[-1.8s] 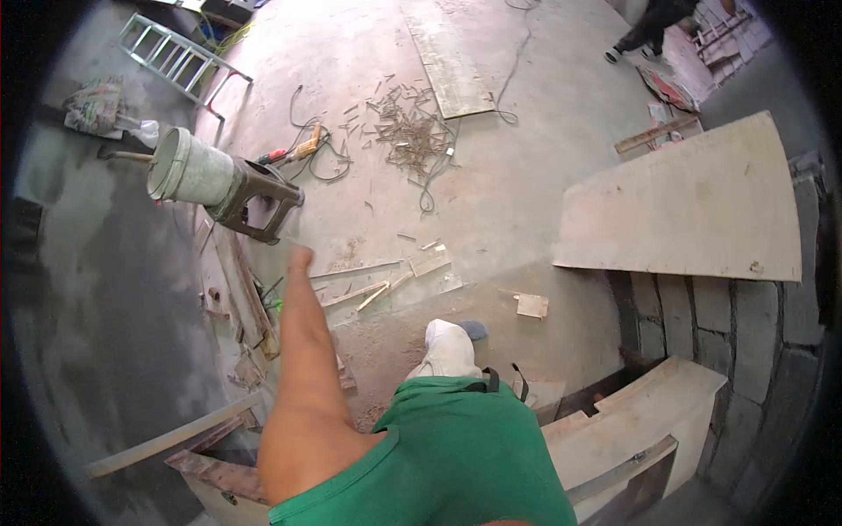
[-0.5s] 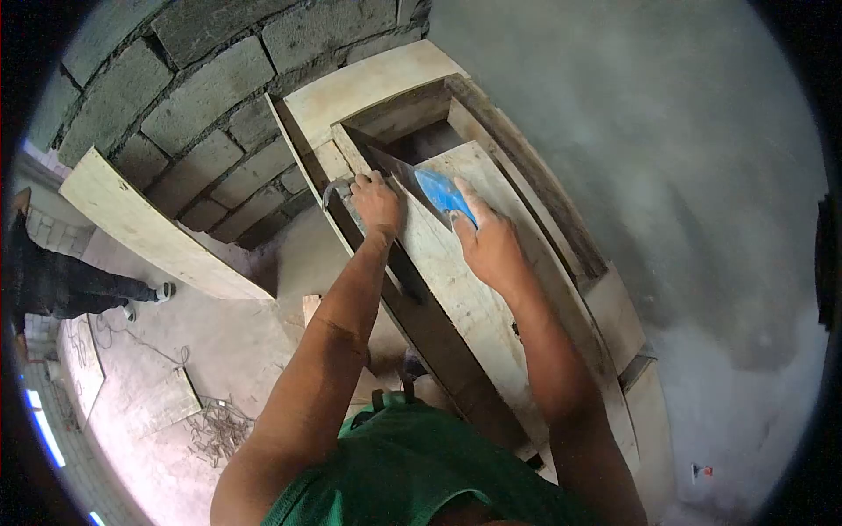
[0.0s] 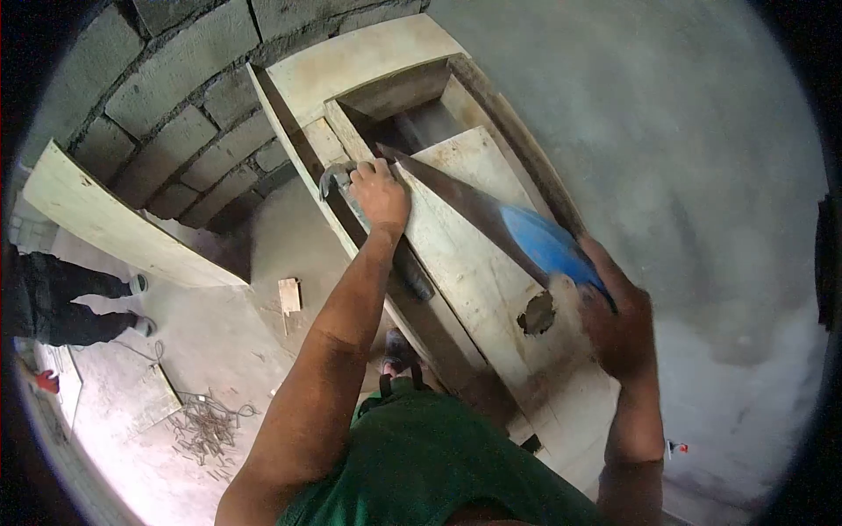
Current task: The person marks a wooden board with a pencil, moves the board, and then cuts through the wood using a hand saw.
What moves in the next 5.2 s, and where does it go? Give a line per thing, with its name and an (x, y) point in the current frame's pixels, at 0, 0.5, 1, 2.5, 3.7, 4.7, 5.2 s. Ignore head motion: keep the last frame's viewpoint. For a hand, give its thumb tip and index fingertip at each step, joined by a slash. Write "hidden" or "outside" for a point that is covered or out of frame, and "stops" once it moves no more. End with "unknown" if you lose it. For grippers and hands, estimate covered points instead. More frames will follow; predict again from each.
hand saw with blue handle: (507, 229) (476, 206) (441, 190) (431, 174) (401, 192) (431, 178) (444, 185)
left hand: (387, 172)/(383, 163) (385, 171)/(384, 161) (384, 173)/(382, 163) (257, 437)/(259, 435) (247, 351)/(246, 350) (392, 162)/(384, 161) (391, 168)/(387, 161)
right hand: (570, 272)/(567, 224) (551, 253)/(544, 212) (512, 232)/(505, 193) (479, 195)/(474, 160) (447, 221)/(453, 185) (471, 202)/(475, 166) (508, 232)/(507, 189)

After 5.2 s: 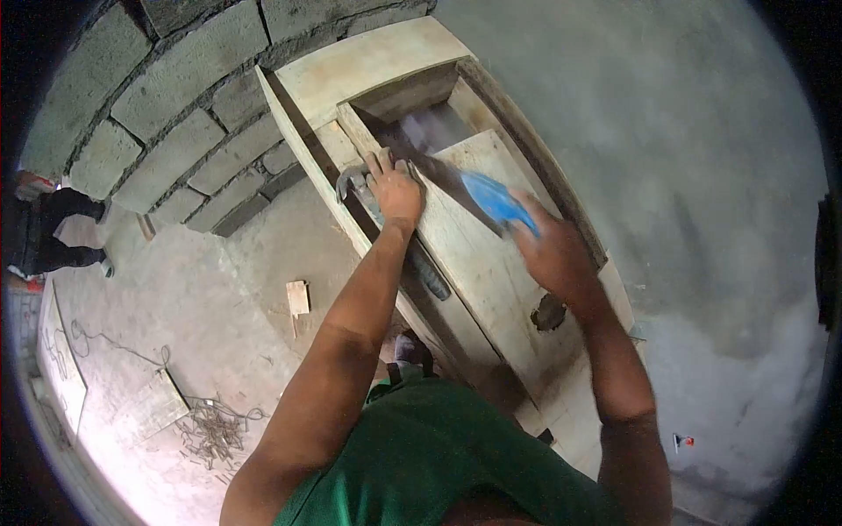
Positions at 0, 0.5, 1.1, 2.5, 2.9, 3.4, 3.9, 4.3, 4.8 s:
hand saw with blue handle: (467, 188) (462, 183) (491, 203) (531, 213) (554, 224) (536, 216) (519, 207) (546, 223) (524, 210)
right hand: (529, 232)/(527, 192) (512, 218)/(512, 185) (548, 241)/(547, 202) (579, 238)/(576, 199) (614, 255)/(610, 213) (584, 239)/(577, 201) (574, 243)/(568, 207) (590, 248)/(587, 208) (577, 248)/(572, 210)

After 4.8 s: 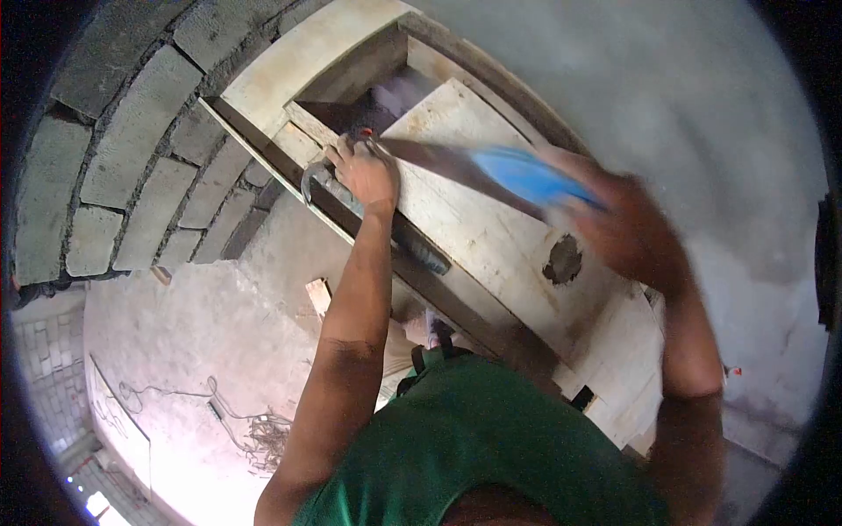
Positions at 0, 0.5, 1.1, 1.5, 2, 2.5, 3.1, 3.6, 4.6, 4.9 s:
hand saw with blue handle: (480, 168) (446, 164) (527, 203) (492, 191) (519, 204) (530, 213) (442, 165) (436, 172) (503, 200) (467, 181)
left hand: (373, 144)/(365, 141) (373, 144)/(363, 140) (371, 153)/(362, 145) (372, 148)/(363, 140) (372, 149)/(363, 139) (370, 149)/(364, 140) (375, 147)/(365, 144) (372, 150)/(365, 145) (400, 162)/(395, 157) (400, 161)/(394, 157)
right hand: (560, 200)/(543, 153) (534, 201)/(518, 155) (622, 234)/(609, 190) (570, 223)/(563, 181) (585, 243)/(585, 209) (588, 254)/(590, 225) (498, 197)/(491, 156) (483, 193)/(490, 171) (560, 236)/(563, 213) (529, 225)/(531, 203)

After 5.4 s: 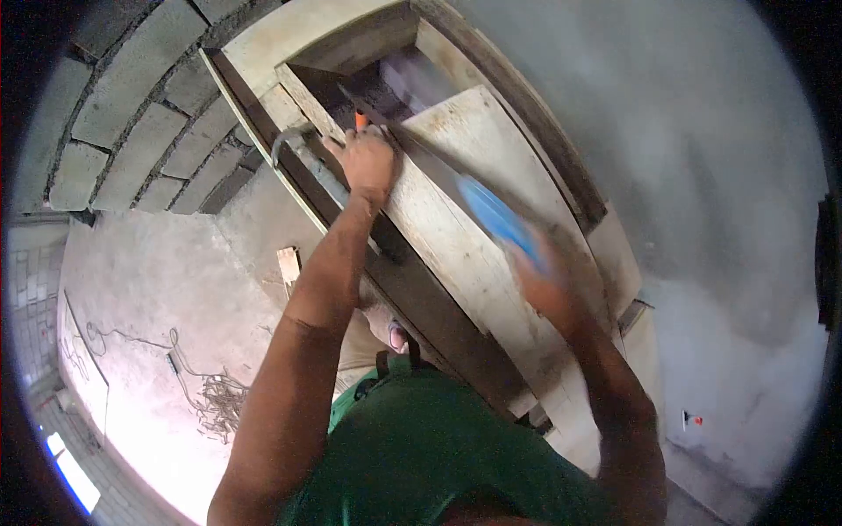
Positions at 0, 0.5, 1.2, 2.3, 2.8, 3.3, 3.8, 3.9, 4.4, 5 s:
hand saw with blue handle: (463, 191) (485, 205) (428, 177) (434, 183) (468, 216) (448, 202) (443, 189) (444, 198) (426, 179) (424, 177)
left hand: (375, 139)/(371, 138) (379, 139)/(375, 137) (383, 153)/(378, 145) stops
right hand: (516, 254)/(523, 230) (531, 268)/(540, 243) (464, 217)/(476, 195) (481, 232)/(494, 212) (515, 276)/(523, 251) (494, 254)/(503, 229) (478, 225)/(488, 206) (489, 250)/(500, 229) (462, 220)/(473, 200) (470, 225)/(480, 207)

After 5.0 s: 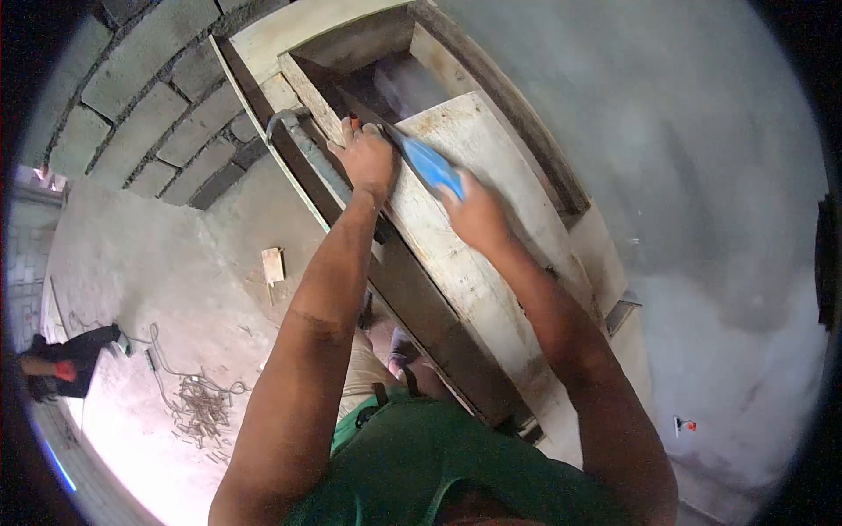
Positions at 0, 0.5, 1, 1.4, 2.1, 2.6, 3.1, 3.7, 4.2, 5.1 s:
hand saw with blue handle: (409, 150) (528, 267) (430, 169) (538, 292) (450, 188) (462, 199) (461, 209) (450, 200) (469, 211) (437, 182)
left hand: (375, 133)/(369, 128) (377, 128)/(371, 132) (377, 135)/(372, 131) (375, 132)/(368, 129) (379, 133)/(373, 130) (451, 345)/(449, 322) (462, 358)/(448, 332) (382, 142)/(374, 137) (376, 129)/(368, 121) (380, 116)/(367, 124)
right hand: (452, 195)/(463, 182) (573, 328)/(580, 301) (458, 204)/(468, 190) (580, 354)/(587, 330) (484, 230)/(494, 211) (484, 236)/(495, 215) (480, 240)/(491, 221) (485, 233)/(488, 221) (515, 264)/(521, 242) (469, 221)/(475, 201)

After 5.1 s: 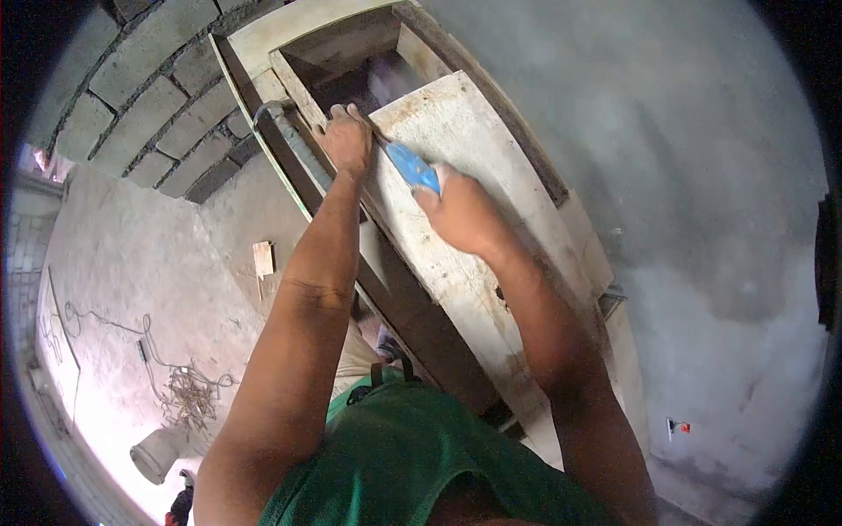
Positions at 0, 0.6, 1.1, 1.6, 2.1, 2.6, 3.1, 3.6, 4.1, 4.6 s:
hand saw with blue handle: (396, 154) (411, 176) (415, 173) (451, 217) (413, 175) (430, 194) (430, 188) (419, 185) (466, 223) (443, 213)
left hand: (355, 103)/(344, 112) (359, 103)/(345, 110) (357, 102)/(344, 109) (356, 101)/(346, 107) (356, 103)/(344, 112) (358, 107)/(349, 113) (359, 107)/(349, 114) (370, 108)/(352, 113) (383, 115)/(361, 118) (379, 123)/(356, 119)
right hand: (425, 189)/(434, 173) (452, 229)/(464, 211) (443, 213)/(455, 199) (499, 275)/(504, 254) (445, 224)/(456, 204) (478, 257)/(486, 228) (458, 228)/(469, 214) (453, 232)/(466, 210) (533, 290)/(527, 265) (487, 246)/(496, 233)

